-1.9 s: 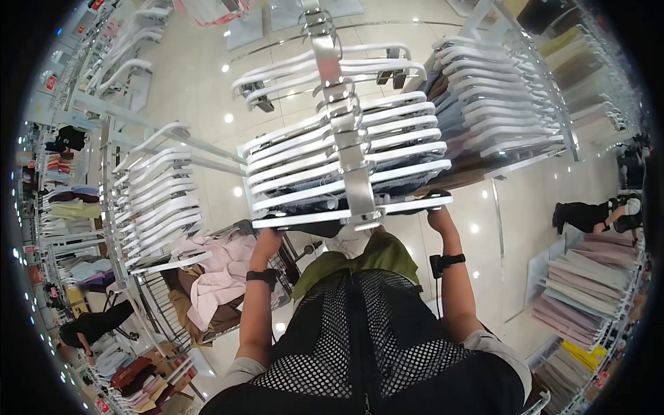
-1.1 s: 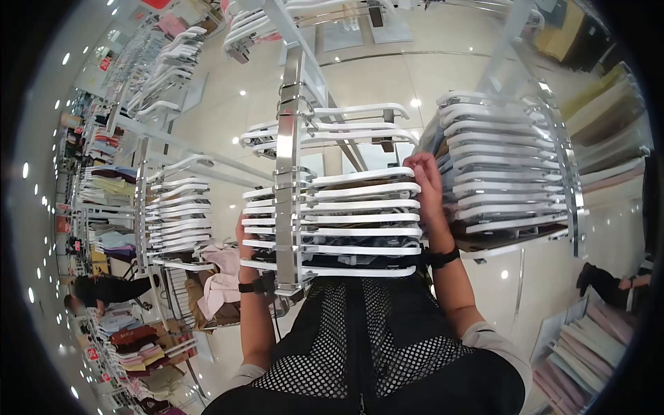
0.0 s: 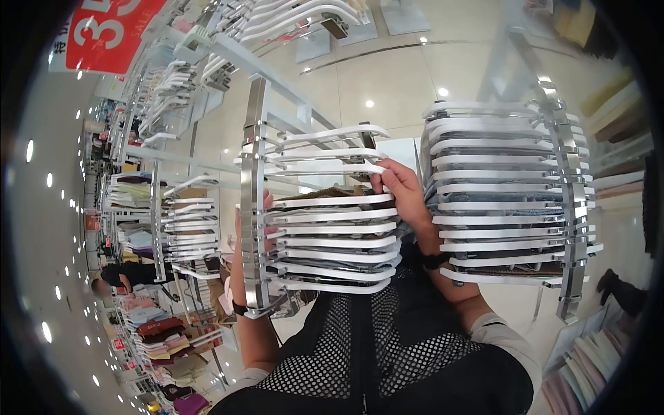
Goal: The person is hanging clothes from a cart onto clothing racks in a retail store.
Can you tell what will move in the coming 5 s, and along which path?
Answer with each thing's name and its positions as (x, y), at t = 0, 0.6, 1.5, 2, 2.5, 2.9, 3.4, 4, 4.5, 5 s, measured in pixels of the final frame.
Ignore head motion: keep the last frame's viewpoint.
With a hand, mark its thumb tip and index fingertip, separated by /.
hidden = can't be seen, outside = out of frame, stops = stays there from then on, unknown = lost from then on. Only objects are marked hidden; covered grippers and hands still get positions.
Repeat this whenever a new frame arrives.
white clip hanger: (288, 168) (277, 177) (296, 162) (300, 163) (323, 160) (337, 171) (350, 176) (403, 226) (437, 260) hidden
left hand: (246, 221)/(265, 195) (235, 203)/(269, 192) (246, 209)/(264, 191) (239, 212)/(267, 194) unknown
right hand: (381, 167)/(373, 178) (384, 167)/(375, 184) (409, 177)/(400, 178) (411, 171)/(403, 183) (415, 188)/(402, 187) (406, 191)/(401, 199) (420, 198)/(413, 197) (422, 226)/(424, 233) (441, 270)/(446, 276) (435, 297)/(438, 302)

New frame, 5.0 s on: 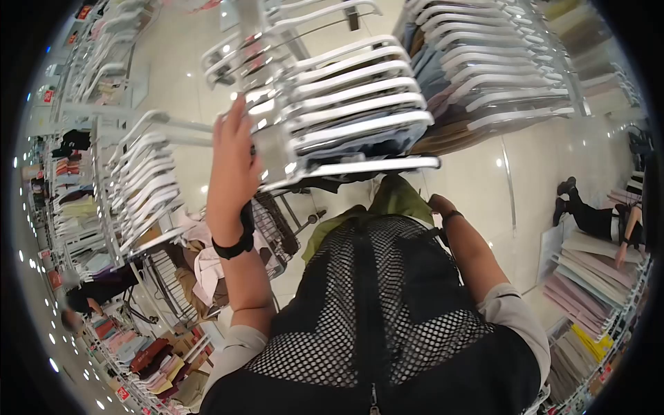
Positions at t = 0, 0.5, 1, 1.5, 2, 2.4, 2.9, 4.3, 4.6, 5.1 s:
white clip hanger: hidden hidden hidden (359, 219) (416, 228) (461, 235) (463, 265) (386, 248) (387, 244) (443, 233)
pale pink trousers: (207, 265) (207, 265) (210, 274) (242, 315) (462, 409) (484, 321) (452, 307) (307, 282) (362, 275) (453, 261)
left hand: (245, 136)/(253, 108) (242, 224)/(233, 209) (238, 252)/(235, 248) (292, 290)/(293, 287) (452, 363)/(452, 358) (429, 346)/(424, 341) (380, 303)/(379, 290) (303, 250)/(302, 237) (318, 261)/(321, 240) (401, 295)/(401, 251)
right hand: (426, 204)/(431, 209) (416, 241)/(419, 243) (422, 252)/(423, 250) (387, 235)/(394, 234) (422, 239)/(417, 242) (465, 268)/(457, 269) (439, 268)/(431, 267) (478, 258)/(460, 278) (468, 235)/(458, 257) (496, 204)/(491, 226)

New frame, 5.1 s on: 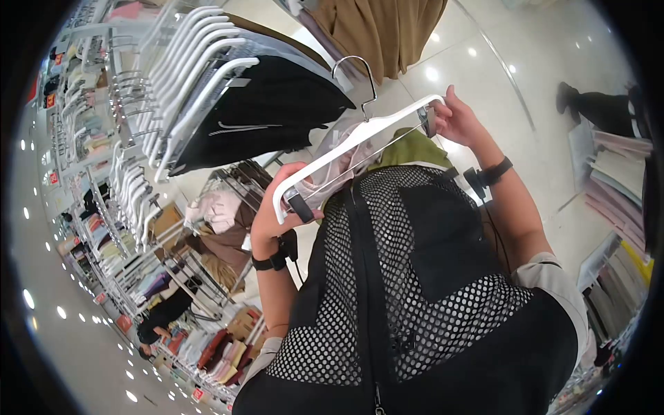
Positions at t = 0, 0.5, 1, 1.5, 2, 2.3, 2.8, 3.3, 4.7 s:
white clip hanger: (363, 133) (329, 128) (323, 147) (344, 119) (322, 146) (315, 152) (324, 146) (311, 161) (293, 175)
pale pink trousers: (340, 161) (333, 165) (331, 175) (317, 156) (300, 170) (302, 170) (329, 161) (326, 179) (313, 201)
left hand: (319, 218)/(308, 168) (278, 183)/(291, 180) (312, 155)/(316, 155) (315, 186)/(306, 173) (307, 180)/(298, 172) (310, 177)/(299, 175) (322, 157)/(317, 150) (288, 222)/(285, 209) (270, 234)/(271, 214)
right hand: (445, 81)/(450, 112) (388, 112)/(376, 93) (324, 155)/(309, 137) (350, 120)/(342, 104) (323, 143)/(311, 140) (317, 152)/(309, 143) (328, 144)/(313, 133) (360, 115)/(356, 110) (328, 144)/(322, 137)

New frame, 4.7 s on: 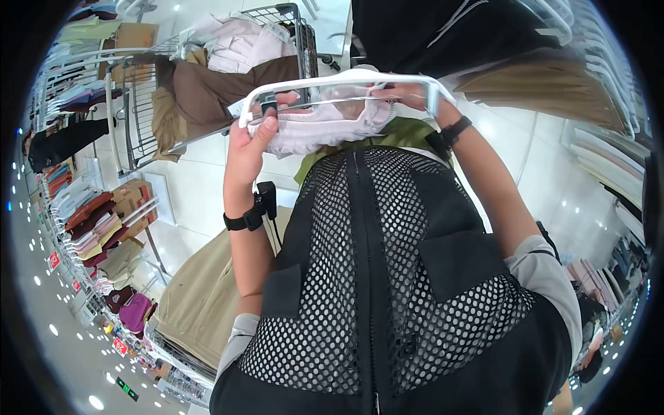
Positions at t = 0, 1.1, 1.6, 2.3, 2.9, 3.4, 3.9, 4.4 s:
white clip hanger: (353, 81) (363, 82) (369, 80) (385, 98) (381, 101) (394, 82) (425, 85) (425, 80)
pale pink trousers: (327, 124) (384, 108) (393, 110) (391, 123) (395, 115) (416, 110) (421, 112) (429, 107)
left hand: (275, 114)/(287, 98) (311, 126)/(316, 110) (310, 125)/(315, 112) (389, 118)/(400, 82) (384, 101)/(380, 89) (394, 83)/(394, 71) (424, 94)/(425, 81) (359, 64)/(358, 38)
right hand: (376, 93)/(370, 85) (423, 86)/(414, 78) (438, 95)/(444, 96) (406, 120)/(396, 111) (416, 115)/(418, 102) (434, 96)/(439, 88) (435, 93)/(442, 83) (478, 104)/(480, 98)

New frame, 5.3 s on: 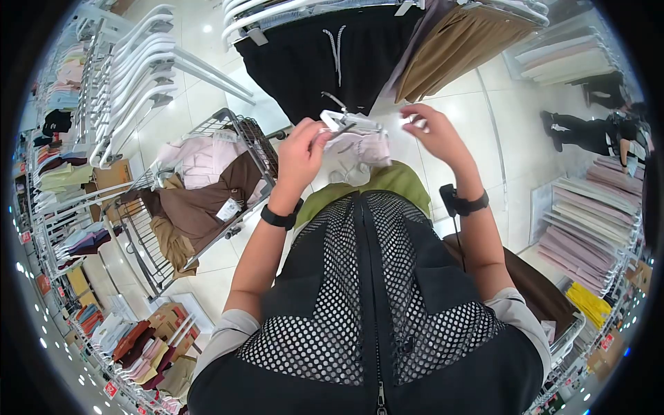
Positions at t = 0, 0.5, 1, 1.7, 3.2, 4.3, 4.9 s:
white clip hanger: (351, 120) (314, 141) (296, 129) (364, 107) (294, 45) (389, 66) (389, 66)
pale pink trousers: (355, 153) (330, 167) (328, 173) (376, 148) (340, 59) hidden hidden
left hand: (331, 133)/(329, 130) (312, 152)/(309, 147) (298, 145)/(284, 150) (353, 124)/(331, 113) (177, 147)/(157, 117) (237, 118)/(209, 77) (293, 10)/outside
right hand: (394, 131)/(392, 113) (325, 149)/(321, 133) (311, 132)/(307, 124) (394, 112)/(385, 100) (461, 33)/(430, 3) outside outside

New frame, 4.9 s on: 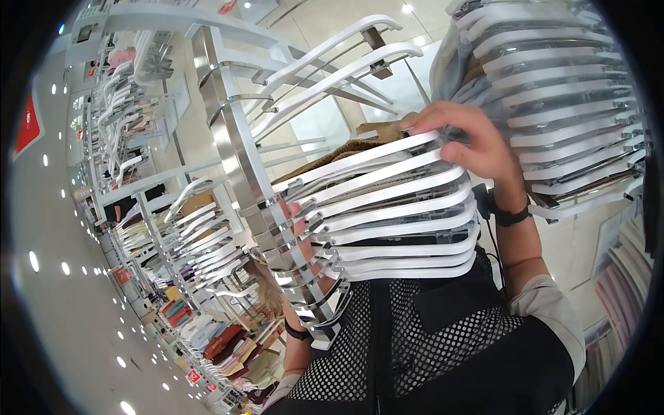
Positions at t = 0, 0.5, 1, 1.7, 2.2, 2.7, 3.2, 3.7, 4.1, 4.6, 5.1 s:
white clip hanger: (288, 107) (288, 107) (283, 114) (289, 113) (327, 83) (340, 92) (383, 108) hidden hidden hidden (339, 346)
left hand: (300, 219)/(288, 200) (304, 220)/(289, 203) (305, 223)/(290, 206) (318, 230)/(305, 211) (318, 239)/(306, 220) (315, 250)/(303, 230) (320, 257)/(306, 236) (321, 251)/(306, 232) (320, 243)/(290, 224) (321, 264)/(291, 248) (324, 306)/(313, 289)
right hand: (438, 149)/(417, 124) (423, 83)/(431, 27) (405, 83)/(389, 70) (420, 94)/(401, 95) (429, 102)/(414, 95) (454, 123)/(431, 111) (471, 145)/(463, 138) (465, 174)/(463, 172) (454, 200)/(459, 198) (450, 226)/(453, 227) (383, 331)/(398, 335)

